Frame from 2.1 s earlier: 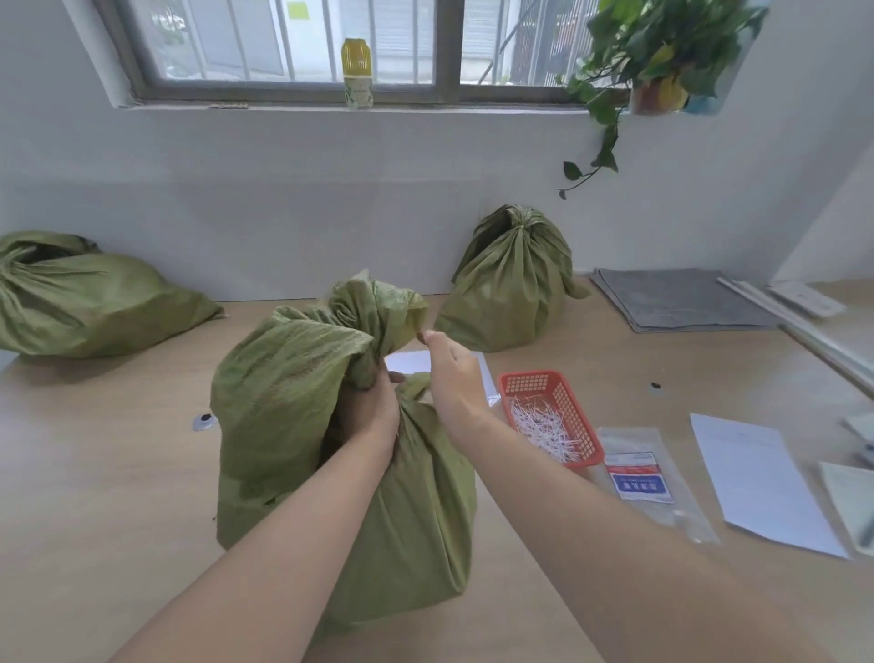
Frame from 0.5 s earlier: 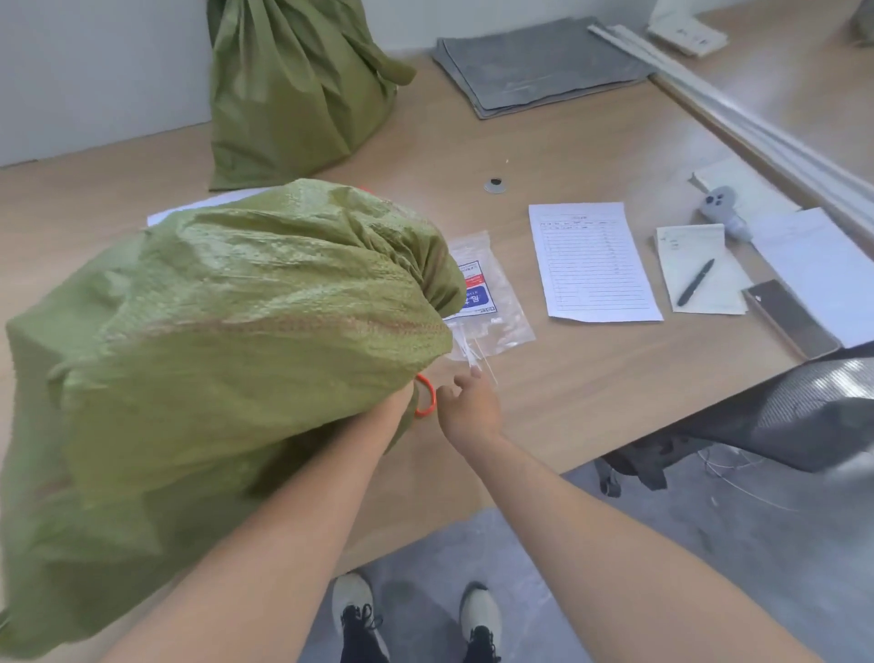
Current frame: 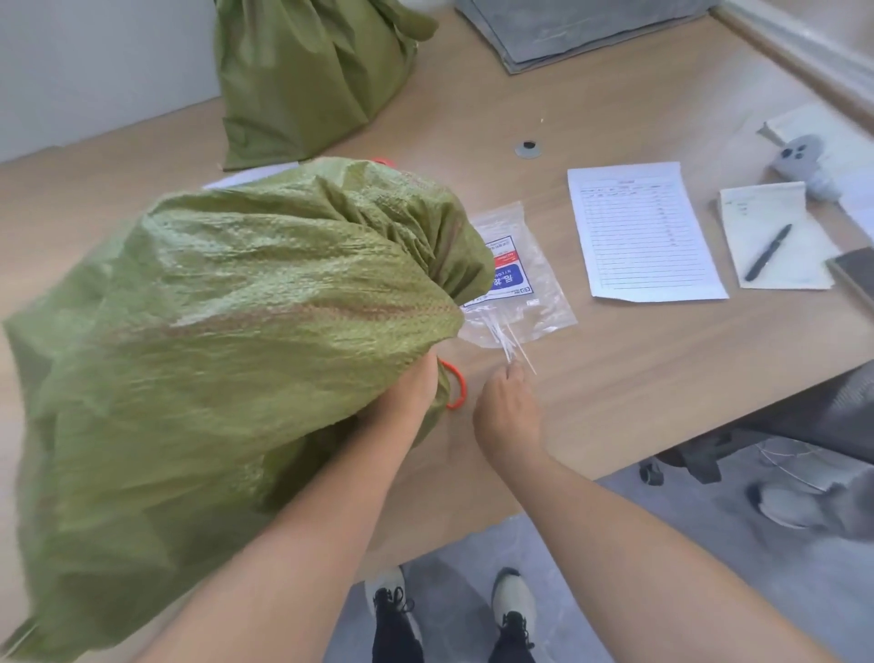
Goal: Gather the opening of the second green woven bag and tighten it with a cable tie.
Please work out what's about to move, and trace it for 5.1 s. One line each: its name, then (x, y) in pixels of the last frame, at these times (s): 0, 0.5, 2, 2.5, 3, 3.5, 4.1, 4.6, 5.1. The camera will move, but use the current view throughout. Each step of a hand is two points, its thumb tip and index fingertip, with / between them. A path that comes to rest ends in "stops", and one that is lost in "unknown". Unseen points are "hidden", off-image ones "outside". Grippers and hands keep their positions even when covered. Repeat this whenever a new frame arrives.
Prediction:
green woven bag: hidden (205, 384) outside outside outside outside outside outside outside
white cable tie: hidden (496, 341) outside outside hidden hidden outside outside outside

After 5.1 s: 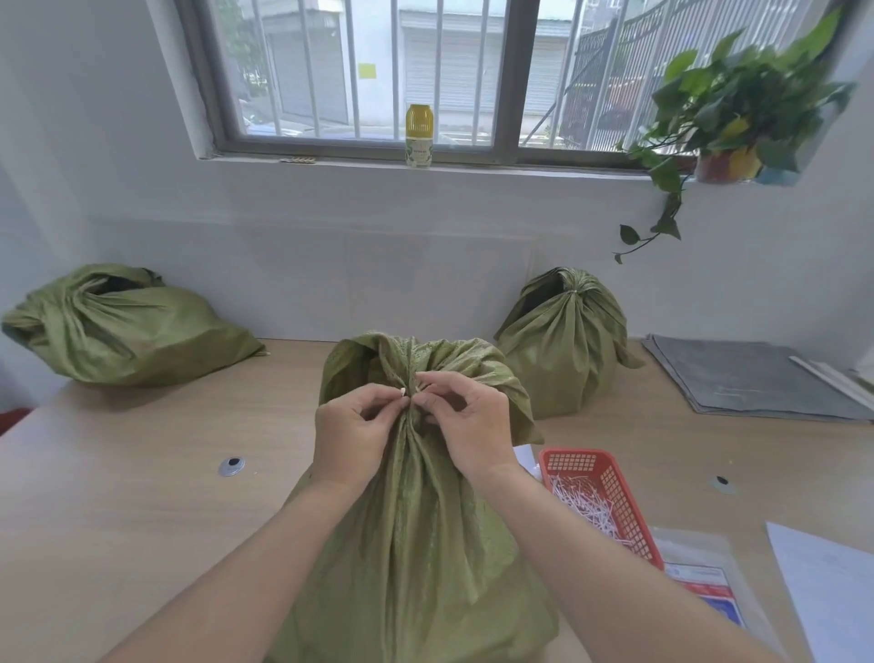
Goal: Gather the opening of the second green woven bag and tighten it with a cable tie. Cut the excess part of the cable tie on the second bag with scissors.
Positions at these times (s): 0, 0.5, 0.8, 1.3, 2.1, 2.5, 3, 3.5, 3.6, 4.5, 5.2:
white cable tie: (408, 395) (409, 394) (411, 395) (420, 397) (418, 407) (421, 414) (420, 417) (411, 414) (410, 414) (441, 426) (441, 426)
left hand: (403, 403)/(405, 396) (400, 402)/(412, 397) (401, 402)/(414, 400) (411, 397)/(423, 398) (402, 399)/(402, 412) (417, 400)/(401, 429) (411, 407)/(402, 438) (394, 399)/(400, 429) (392, 387)/(397, 414) (380, 464)/(406, 439) outside
right hand: (422, 397)/(420, 384) (425, 399)/(415, 398) (424, 400)/(415, 399) (430, 402)/(423, 399) (439, 407)/(438, 406) (430, 413)/(433, 415) (431, 413)/(441, 423) (434, 408)/(424, 401) (439, 394)/(428, 397) (557, 453)/(516, 443) outside

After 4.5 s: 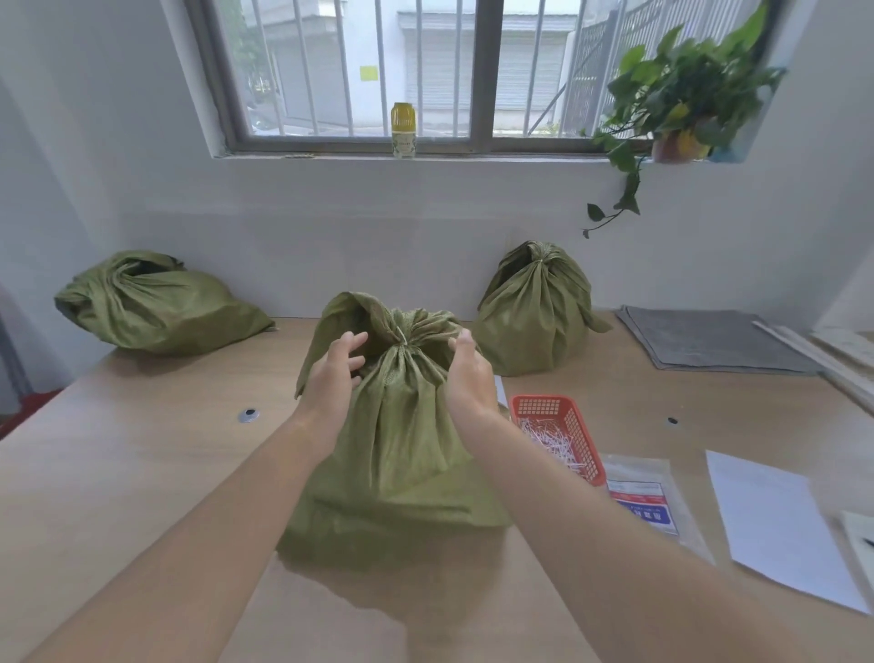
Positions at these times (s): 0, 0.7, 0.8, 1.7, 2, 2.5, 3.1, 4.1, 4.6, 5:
orange-handled scissors: hidden hidden (625, 622) (586, 559) (580, 565) (586, 544) (613, 462) (505, 357) (462, 349) (464, 358)
left hand: (347, 334)/(369, 329) (518, 475)/(533, 466) (547, 485)/(566, 475) (561, 524)/(568, 529) (547, 528)/(554, 535) (562, 504)/(574, 515) (588, 424)/(610, 436) (426, 334)/(439, 329) (401, 337)/(399, 323) (402, 329)/(404, 325)
right hand: (470, 333)/(451, 339) (615, 500)/(576, 497) (633, 511)/(600, 514) (587, 566)/(585, 565) (583, 584)/(592, 573) (581, 546)/(584, 548) (601, 459)/(604, 465) (494, 348)/(493, 364) (457, 344)/(459, 361) (464, 369)/(469, 364)

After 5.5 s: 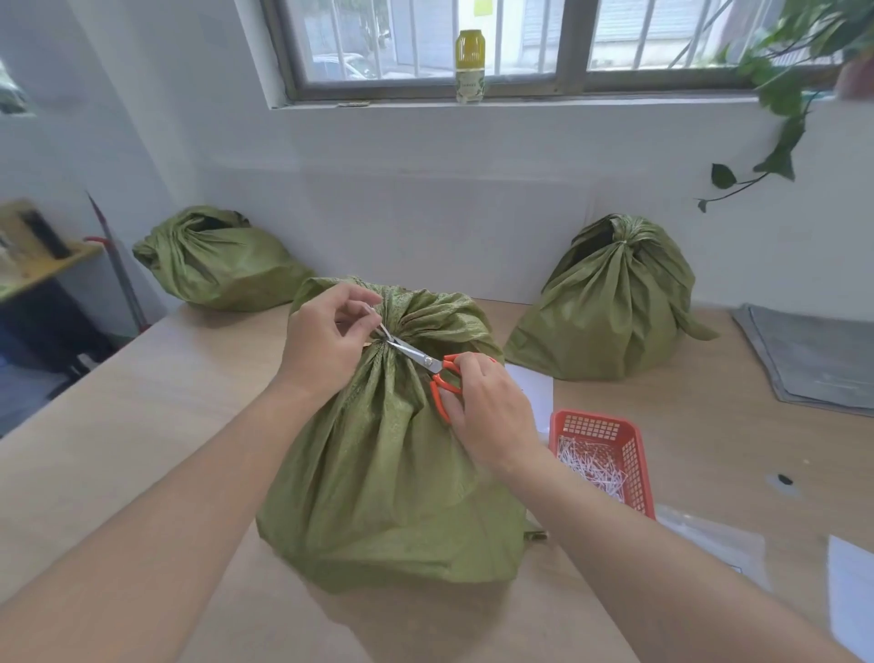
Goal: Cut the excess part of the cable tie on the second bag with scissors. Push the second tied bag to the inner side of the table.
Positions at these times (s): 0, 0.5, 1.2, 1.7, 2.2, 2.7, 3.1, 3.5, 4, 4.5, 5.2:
orange-handled scissors: (437, 369) (437, 362) (498, 376) (606, 436) (633, 514) (611, 562) (589, 626) (584, 642) outside stops
white cable tie tail piece: hidden hidden (446, 326) (584, 379) (622, 435) hidden hidden hidden hidden hidden hidden
left hand: (375, 319)/(378, 306) (381, 316)/(384, 303) (433, 326)/(424, 321) (563, 385)/(556, 386) (604, 425)/(608, 428) (612, 452)/(606, 475) (599, 486)/(600, 501) (590, 522)/(597, 534) (599, 490)/(610, 502) (549, 394)/(536, 380) (307, 315)/(338, 323)
right hand: (441, 383)/(454, 368) (440, 378)/(450, 362) (490, 377)/(491, 387) (599, 452)/(597, 449) (632, 520)/(633, 515) (616, 572)/(617, 573) (602, 635)/(603, 648) outside (650, 559)/(612, 571) (633, 443)/(586, 465) (417, 363)/(406, 385)

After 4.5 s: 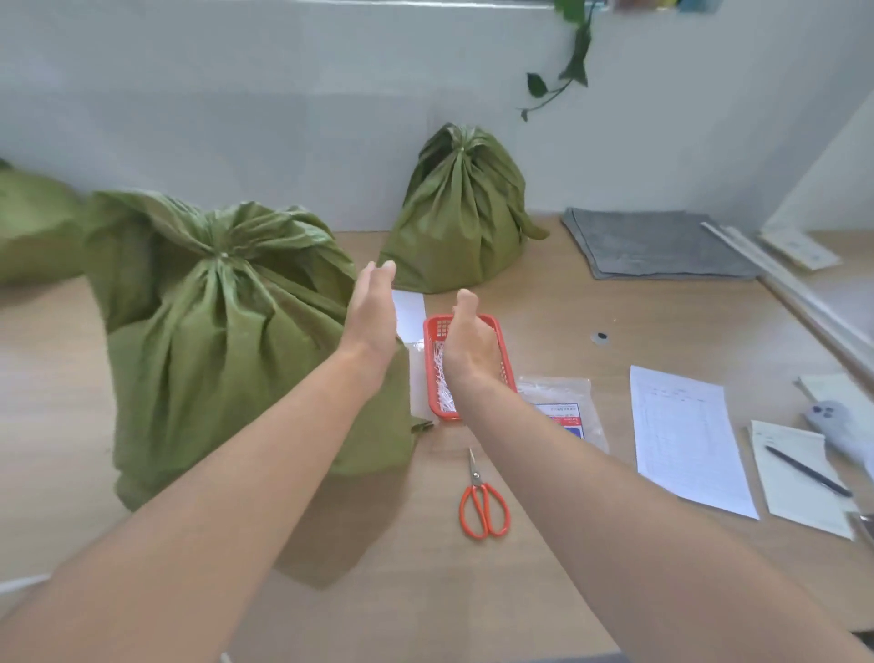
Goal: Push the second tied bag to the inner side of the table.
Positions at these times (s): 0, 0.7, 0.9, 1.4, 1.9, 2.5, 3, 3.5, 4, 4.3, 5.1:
green woven bag: (239, 349) (239, 349) (265, 376) (251, 378) (216, 264) (306, 199) (301, 206) (307, 217) stops
left hand: (391, 263)/(383, 262) (83, 198)/(136, 212) (93, 198)/(140, 225) (143, 170)/(176, 230) (102, 9)/(144, 74) (246, 97)/(270, 124) (229, 85)/(253, 117) (228, 118)/(255, 172) (166, 57)/(211, 109) (23, 10)/(93, 74) outside
right hand: (471, 297)/(439, 329) (243, 242)/(245, 279) (233, 230)/(237, 270) (177, 170)/(199, 230) (150, 14)/(159, 83) (270, 97)/(269, 125) (275, 83)/(269, 106) (263, 102)/(249, 119) (234, 56)/(222, 86) (104, 10)/(120, 72) outside

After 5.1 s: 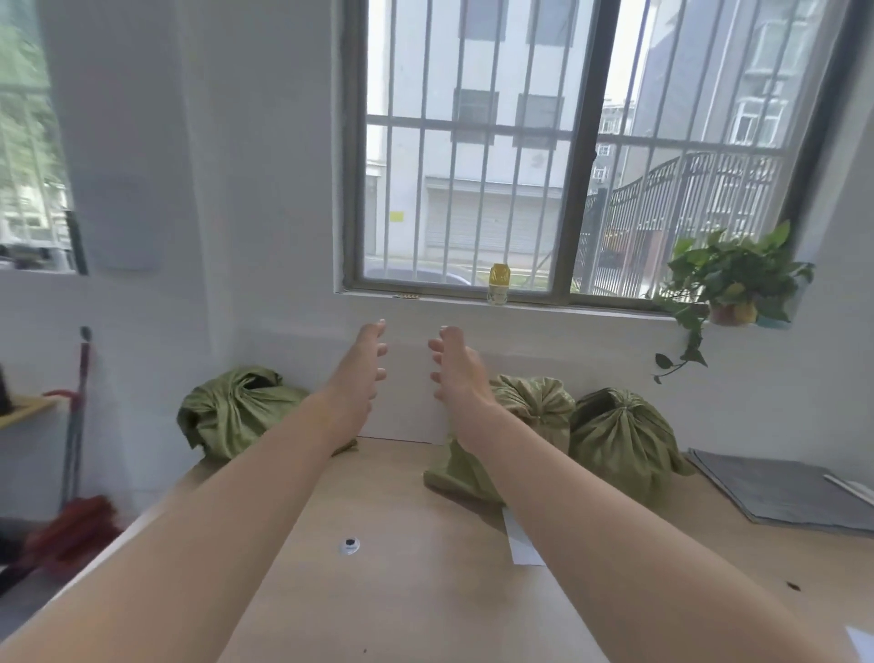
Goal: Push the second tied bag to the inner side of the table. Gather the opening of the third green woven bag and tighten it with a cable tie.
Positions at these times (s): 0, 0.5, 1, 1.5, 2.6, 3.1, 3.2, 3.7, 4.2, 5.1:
green woven bag: (239, 413) (239, 413) (239, 413) (239, 413) (255, 423) (239, 419) (234, 413) (207, 457) (199, 429) (297, 498)
left hand: (382, 324)/(393, 345) (243, 335)/(264, 354) (124, 337)/(152, 361) (140, 369)/(157, 389) (194, 393)/(203, 401) (200, 373)/(207, 370) (196, 363)/(204, 358) (160, 344)/(170, 336) (93, 328)/(102, 314) (219, 363)/(238, 348)
right hand: (442, 333)/(421, 349) (330, 344)/(314, 360) (210, 358)/(212, 377) (221, 381)/(208, 389) (227, 390)/(246, 390) (225, 380)/(230, 393) (232, 373)/(237, 380) (235, 347)/(258, 345) (228, 311)/(252, 315) (342, 362)/(380, 355)

